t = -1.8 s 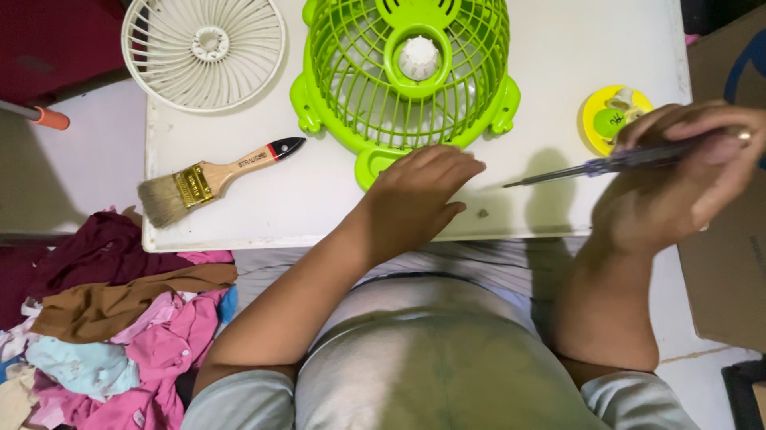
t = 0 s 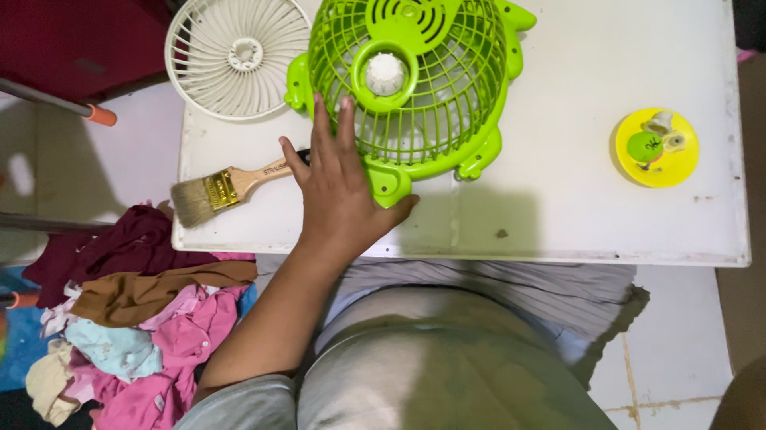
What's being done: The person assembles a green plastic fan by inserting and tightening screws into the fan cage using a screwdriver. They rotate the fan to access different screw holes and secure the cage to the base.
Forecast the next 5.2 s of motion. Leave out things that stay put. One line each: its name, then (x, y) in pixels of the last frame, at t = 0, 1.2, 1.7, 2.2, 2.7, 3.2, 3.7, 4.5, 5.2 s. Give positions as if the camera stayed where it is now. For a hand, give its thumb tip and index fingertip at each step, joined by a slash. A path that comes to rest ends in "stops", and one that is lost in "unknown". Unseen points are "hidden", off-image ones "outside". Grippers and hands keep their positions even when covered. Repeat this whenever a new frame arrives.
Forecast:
green plastic fan: (405, 78) (445, 77) stops
screwdriver with brass cap: hidden (502, 186) (416, 140) (417, 140) (417, 142) (423, 145) (423, 144) hidden hidden
left hand: (416, 203)/(345, 103) (441, 199)/(456, 179) (386, 157)/(386, 149) (385, 160)/(385, 149) (383, 162)/(387, 154) (387, 164)/(389, 156) (388, 164)/(390, 156) stops

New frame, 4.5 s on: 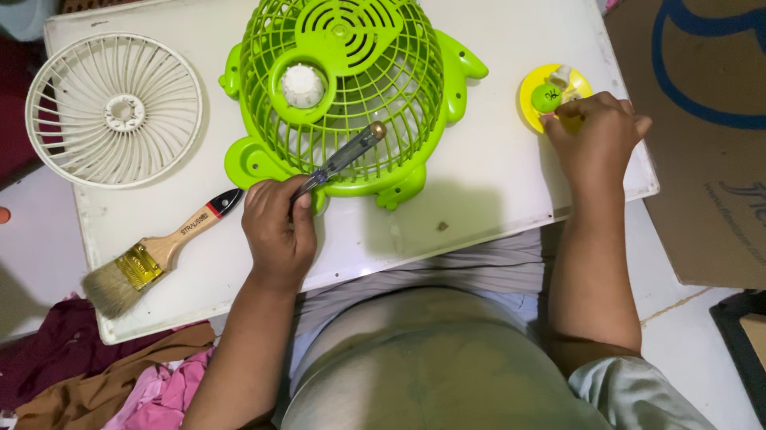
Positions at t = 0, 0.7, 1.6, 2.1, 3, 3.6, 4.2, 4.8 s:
screwdriver with brass cap: hidden hidden hidden hidden (449, 154) (401, 158) (414, 169) (407, 165)
left hand: (308, 191)/(308, 183) (311, 193)/(311, 184) (307, 193)/(308, 184) (307, 193)/(308, 186) (393, 196)/(404, 168) (397, 197)/(385, 172) (397, 191)/(373, 164) (394, 190)/(377, 161)
right hand: (549, 124)/(562, 116) (563, 116)/(559, 114) (399, 197)/(396, 193) (402, 211)/(394, 194) (451, 159)/(460, 124) (394, 170)/(396, 134) (401, 183)/(397, 173) (397, 183)/(393, 173)

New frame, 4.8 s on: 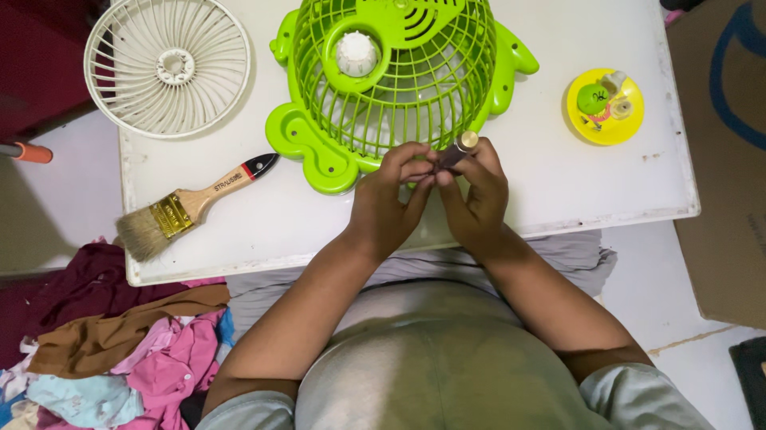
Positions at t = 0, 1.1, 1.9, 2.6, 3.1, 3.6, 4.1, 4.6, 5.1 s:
screwdriver with brass cap: (451, 155) (448, 167) (448, 168) (453, 168) (438, 165) (451, 169) stops
left hand: (432, 179)/(422, 147) (434, 183)/(419, 154) (433, 183)/(419, 152) (432, 183)/(420, 152) (430, 182)/(414, 168) (431, 183)/(414, 166) (431, 184)/(414, 172) stops

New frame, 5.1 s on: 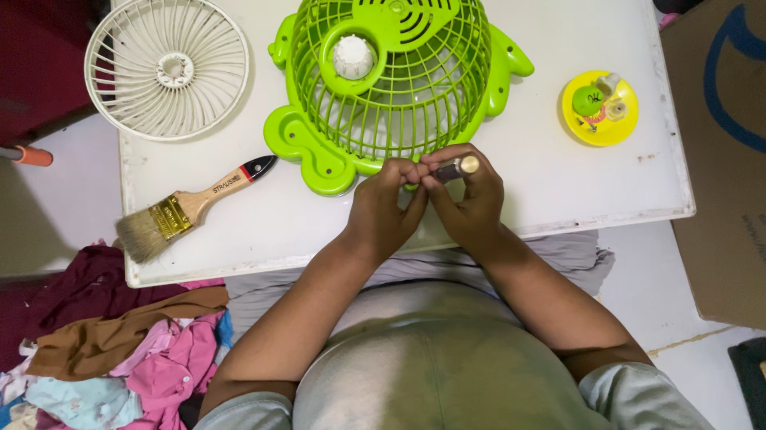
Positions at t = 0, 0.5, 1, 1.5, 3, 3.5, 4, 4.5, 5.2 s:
green plastic fan: (388, 75) (388, 75) (388, 75) (388, 75) (394, 77) (421, 76) (411, 73) stops
screwdriver with brass cap: (449, 171) (441, 170) (442, 170) (452, 173) (422, 147) (370, 127) (407, 143) (494, 140) (483, 149)
left hand: (428, 185)/(412, 175) (427, 185)/(413, 174) (426, 185)/(414, 176) (427, 187)/(415, 176) (414, 207)/(390, 183) (364, 183)/(334, 164) (397, 180)/(364, 158) (462, 170)/(445, 145) (464, 181)/(453, 150)
right hand: (429, 176)/(431, 160) (431, 177)/(430, 162) (431, 178)/(430, 164) (428, 175)/(433, 163) (521, 99)/(529, 84) (516, 169)/(533, 165) (479, 196)/(499, 191) (478, 150)/(479, 132) (469, 160)/(470, 148)

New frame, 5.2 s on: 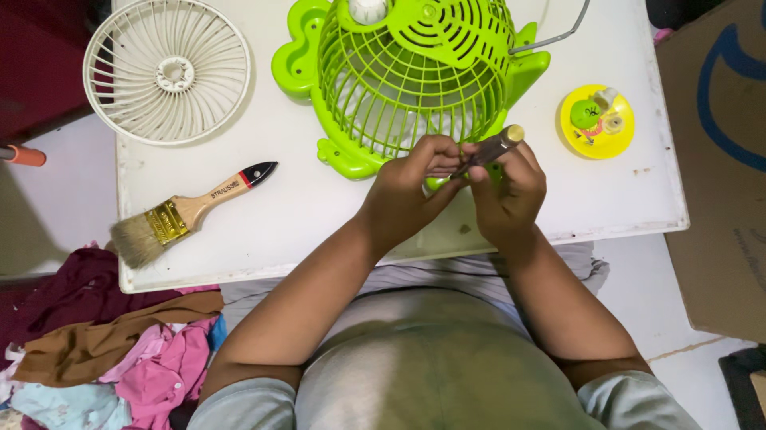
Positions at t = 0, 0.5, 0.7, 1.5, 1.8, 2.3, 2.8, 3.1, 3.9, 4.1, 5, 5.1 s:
screwdriver with brass cap: (485, 153) (479, 162) (480, 155) (485, 162) (472, 160) (469, 163) (488, 168) (476, 162) (474, 164) (477, 167) stops
left hand: (465, 183)/(456, 153) (460, 182)/(449, 159) (457, 179)/(450, 158) (460, 181)/(463, 151) (462, 188)/(459, 143) (456, 179)/(465, 142) (461, 188)/(462, 138) (457, 178)/(468, 140) (458, 179)/(471, 140) stops
right hand: (471, 163)/(472, 152) (460, 174)/(466, 159) (464, 172)/(467, 158) (470, 174)/(466, 161) (466, 172)/(471, 165) (465, 174)/(466, 164) (462, 174)/(472, 162) (469, 174)/(468, 165) (467, 174)/(467, 166) (464, 175)/(469, 164) stops

